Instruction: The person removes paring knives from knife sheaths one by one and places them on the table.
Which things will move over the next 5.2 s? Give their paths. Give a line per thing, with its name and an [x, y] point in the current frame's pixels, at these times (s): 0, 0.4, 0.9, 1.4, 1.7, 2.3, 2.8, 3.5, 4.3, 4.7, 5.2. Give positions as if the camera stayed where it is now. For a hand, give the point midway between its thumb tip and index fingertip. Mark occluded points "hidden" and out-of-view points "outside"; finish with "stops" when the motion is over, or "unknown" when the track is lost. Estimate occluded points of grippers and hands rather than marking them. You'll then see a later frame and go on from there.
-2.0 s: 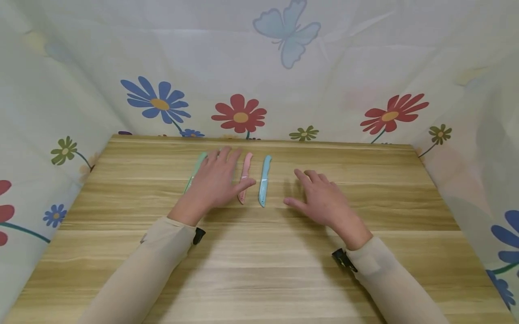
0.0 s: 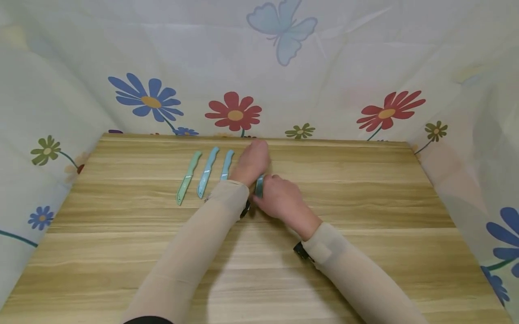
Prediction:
light blue knife sheath: [259, 189] [260, 189] [260, 189] [265, 188] [268, 187] [273, 185] [277, 183] stops
left hand: [259, 156] [258, 153] [256, 156] [255, 156] [255, 150] [251, 149] [247, 151] [238, 168] [237, 177] [236, 176] [235, 172]
right hand: [254, 194] [254, 196] [256, 196] [263, 195] [266, 193] [271, 192] [274, 188] [278, 185] stops

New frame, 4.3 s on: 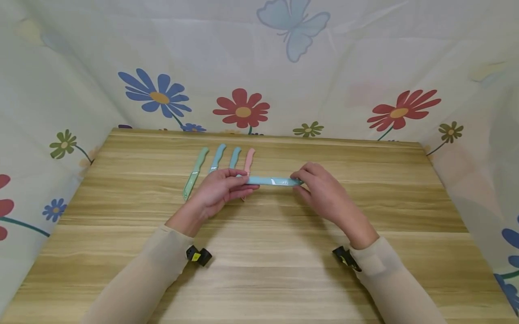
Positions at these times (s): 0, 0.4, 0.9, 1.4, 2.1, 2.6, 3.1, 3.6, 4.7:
left hand: [244, 175] [243, 174] [242, 169] [250, 175] [254, 183] [253, 183] [254, 185] stops
right hand: [287, 184] [288, 183] [288, 183] [288, 183] [285, 186] [285, 186] [274, 186] stops

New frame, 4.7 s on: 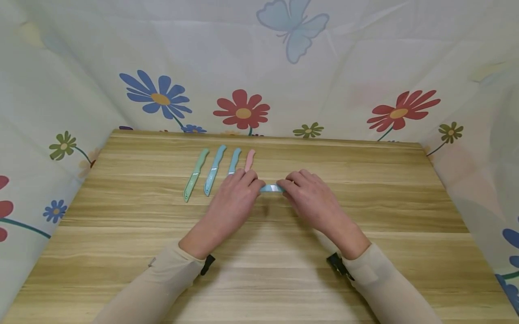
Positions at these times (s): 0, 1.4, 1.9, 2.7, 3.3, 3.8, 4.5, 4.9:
light blue paring knife: [268, 188] [266, 187] [264, 186] [261, 186] [259, 185] [256, 182] [265, 179] [289, 183]
light blue knife sheath: [284, 188] [289, 187] [291, 186] [294, 186] [297, 186] [300, 183] [317, 182] [331, 183]
left hand: [256, 189] [252, 186] [250, 185] [248, 185] [246, 185] [243, 182] [252, 182] [273, 187]
right hand: [275, 189] [278, 189] [279, 188] [280, 188] [282, 187] [289, 183] [306, 181] [320, 183]

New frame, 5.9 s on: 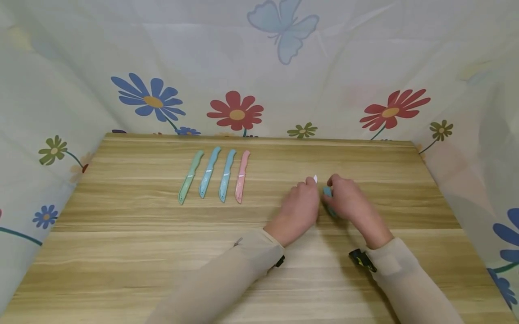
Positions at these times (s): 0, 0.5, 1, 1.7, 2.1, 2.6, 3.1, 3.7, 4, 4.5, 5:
pink knife sheath: [239, 188] [239, 188] [239, 188] [239, 188] [239, 188] [239, 188] [239, 188] [238, 191] [238, 190] [246, 188] [252, 185]
left hand: [305, 194] [307, 195] [308, 195] [296, 187] [280, 180] [253, 170] [240, 157] stops
right hand: [319, 189] [316, 190] [315, 189] [314, 183] [303, 180] [285, 181] [265, 184] [253, 188] [252, 188] [246, 192] [247, 189]

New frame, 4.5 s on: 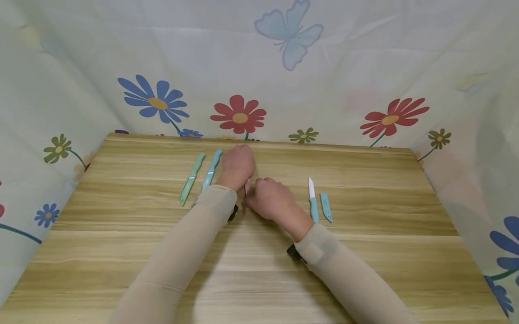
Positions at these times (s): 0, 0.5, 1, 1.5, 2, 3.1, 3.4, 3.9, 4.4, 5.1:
pink paring knife: [247, 177] [249, 177] [255, 173] [260, 171] [262, 176] [264, 187] stops
pink knife sheath: [247, 190] [253, 188] [261, 186] [269, 183] [277, 185] stops
left hand: [242, 162] [242, 161] [243, 156] [243, 152] [243, 161] [241, 180] [240, 179] [246, 175] [254, 185] [254, 185]
right hand: [247, 194] [249, 191] [261, 195] [269, 189] [275, 189] [280, 189] stops

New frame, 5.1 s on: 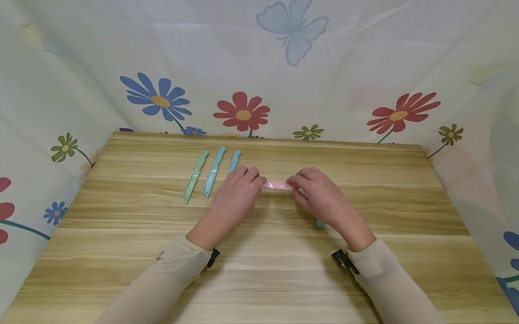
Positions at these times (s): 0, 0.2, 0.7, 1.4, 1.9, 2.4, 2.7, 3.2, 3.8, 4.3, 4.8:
pink knife sheath: [283, 185] [283, 186] [285, 191] [285, 193] [285, 194] [285, 194] [286, 193] [287, 192] [290, 191] [293, 191] [295, 190]
right hand: [284, 188] [284, 188] [278, 188] [274, 193] [274, 194] [274, 194] [274, 193] [275, 193] [277, 192] stops

